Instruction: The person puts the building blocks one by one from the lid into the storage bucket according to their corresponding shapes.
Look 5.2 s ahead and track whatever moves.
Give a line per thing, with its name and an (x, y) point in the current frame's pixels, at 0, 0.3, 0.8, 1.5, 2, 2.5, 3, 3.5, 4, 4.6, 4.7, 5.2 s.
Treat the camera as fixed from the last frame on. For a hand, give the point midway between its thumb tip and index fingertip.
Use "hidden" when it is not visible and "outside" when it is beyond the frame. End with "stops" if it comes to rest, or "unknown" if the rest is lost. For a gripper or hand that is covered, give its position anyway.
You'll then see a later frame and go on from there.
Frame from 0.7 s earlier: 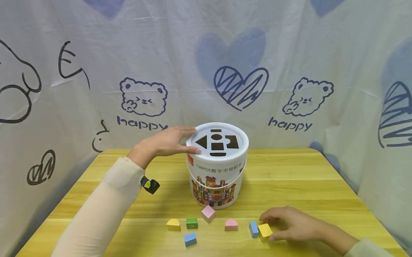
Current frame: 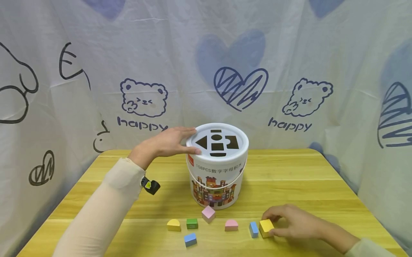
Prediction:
yellow cube block: (267, 228) (265, 215) (265, 192) (253, 159) (235, 136) (223, 133) (217, 140) (217, 145) hidden hidden hidden hidden
right hand: (260, 222) (259, 208) (259, 188) (248, 157) (230, 134) (218, 130) (212, 138) (213, 144) (216, 144) (231, 151) (234, 153) (244, 173)

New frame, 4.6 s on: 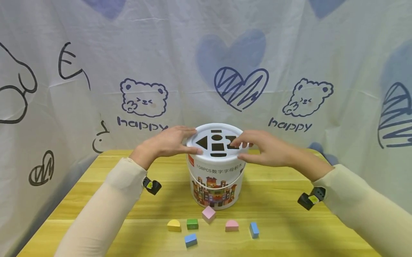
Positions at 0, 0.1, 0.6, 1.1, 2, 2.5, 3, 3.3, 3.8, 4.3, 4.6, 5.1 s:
blue rectangular block: (254, 230) (254, 230) (254, 230) (254, 230) (254, 229) (255, 230) (255, 224) (255, 208) (251, 185) (249, 162) (242, 150) (230, 132)
right hand: (232, 151) (235, 153) (245, 174) (249, 198) (246, 224) (247, 225) (247, 218) (246, 203) (244, 182) (244, 160) (237, 147) (226, 128)

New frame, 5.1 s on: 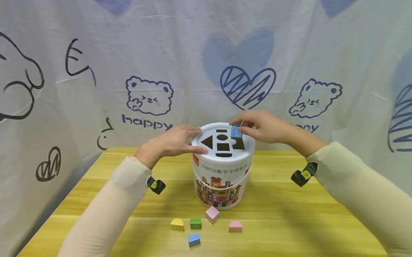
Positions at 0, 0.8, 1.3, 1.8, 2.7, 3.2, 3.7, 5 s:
blue rectangular block: (236, 132) (223, 124) (221, 127) (220, 129) hidden hidden hidden hidden
right hand: (232, 128) (218, 122) (217, 126) (216, 128) (228, 133) (238, 144) (246, 158) (234, 212)

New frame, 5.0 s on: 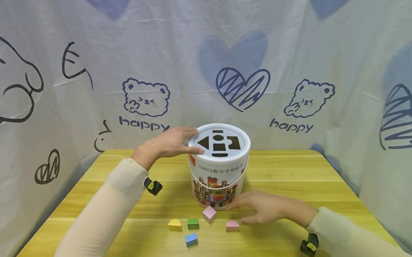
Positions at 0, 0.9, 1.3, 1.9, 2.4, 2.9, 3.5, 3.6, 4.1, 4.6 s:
pink semicircle block: (232, 226) (233, 226) (235, 231) (232, 235) (229, 213) (224, 189) (220, 151) (220, 148) (219, 150) hidden
right hand: (230, 210) (229, 223) (232, 225) (229, 230) (225, 210) (221, 184) (217, 151) (216, 148) (215, 151) (217, 147)

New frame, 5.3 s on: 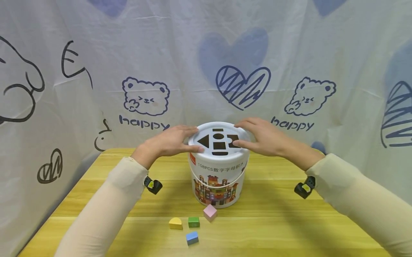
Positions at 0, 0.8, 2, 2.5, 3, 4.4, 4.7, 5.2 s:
pink cube block: (210, 213) (210, 213) (210, 213) (210, 213) (210, 213) (209, 220) (211, 214) (213, 197)

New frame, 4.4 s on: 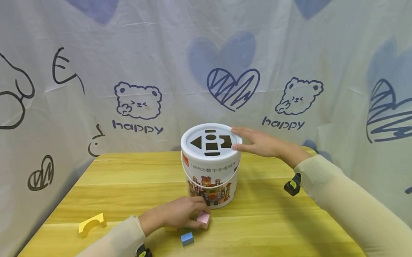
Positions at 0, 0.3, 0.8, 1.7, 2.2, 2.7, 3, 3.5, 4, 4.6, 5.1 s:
pink cube block: (203, 220) (204, 214) (205, 196) (209, 143) (213, 137) (213, 143) hidden hidden hidden hidden hidden
left hand: (206, 215) (208, 210) (209, 192) (213, 143) (214, 136) (215, 144) (214, 141) (214, 140) (213, 160) (210, 191) (204, 215)

